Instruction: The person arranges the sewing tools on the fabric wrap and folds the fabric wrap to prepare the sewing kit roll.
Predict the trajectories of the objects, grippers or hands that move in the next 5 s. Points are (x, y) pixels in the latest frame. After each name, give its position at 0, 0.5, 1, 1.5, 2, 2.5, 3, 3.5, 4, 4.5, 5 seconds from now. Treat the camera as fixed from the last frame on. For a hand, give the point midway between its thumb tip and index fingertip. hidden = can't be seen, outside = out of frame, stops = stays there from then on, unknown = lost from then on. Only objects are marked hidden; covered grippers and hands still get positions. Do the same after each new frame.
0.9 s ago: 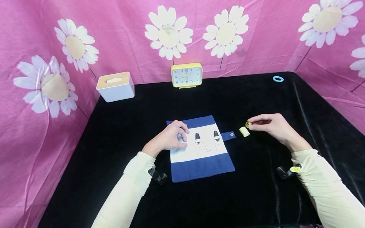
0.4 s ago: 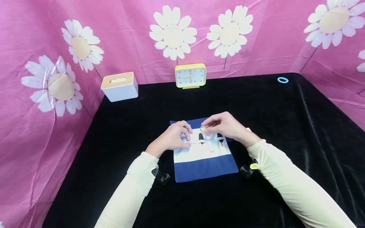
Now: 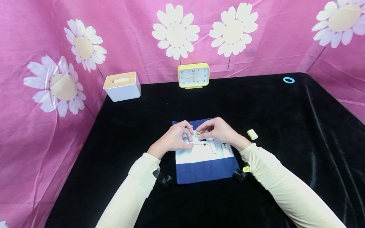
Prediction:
small gold thimble: (197, 133) (196, 137) (195, 138) (196, 140) (197, 140) (197, 141) (197, 143) stops
left hand: (195, 146) (195, 146) (195, 146) (195, 146) (195, 146) (196, 145) (196, 145) (190, 147) (185, 149) stops
right hand: (201, 135) (200, 137) (199, 140) (200, 142) (200, 144) (201, 145) (201, 145) (201, 141) (240, 118) (257, 129) (258, 134)

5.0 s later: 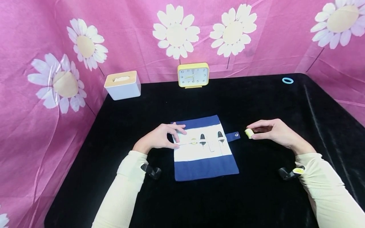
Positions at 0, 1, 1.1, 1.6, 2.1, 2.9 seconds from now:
pale yellow thread spool: (249, 133) (188, 132) (186, 133) (182, 135) stops
right hand: (255, 133) (192, 132) (190, 134) (188, 135) stops

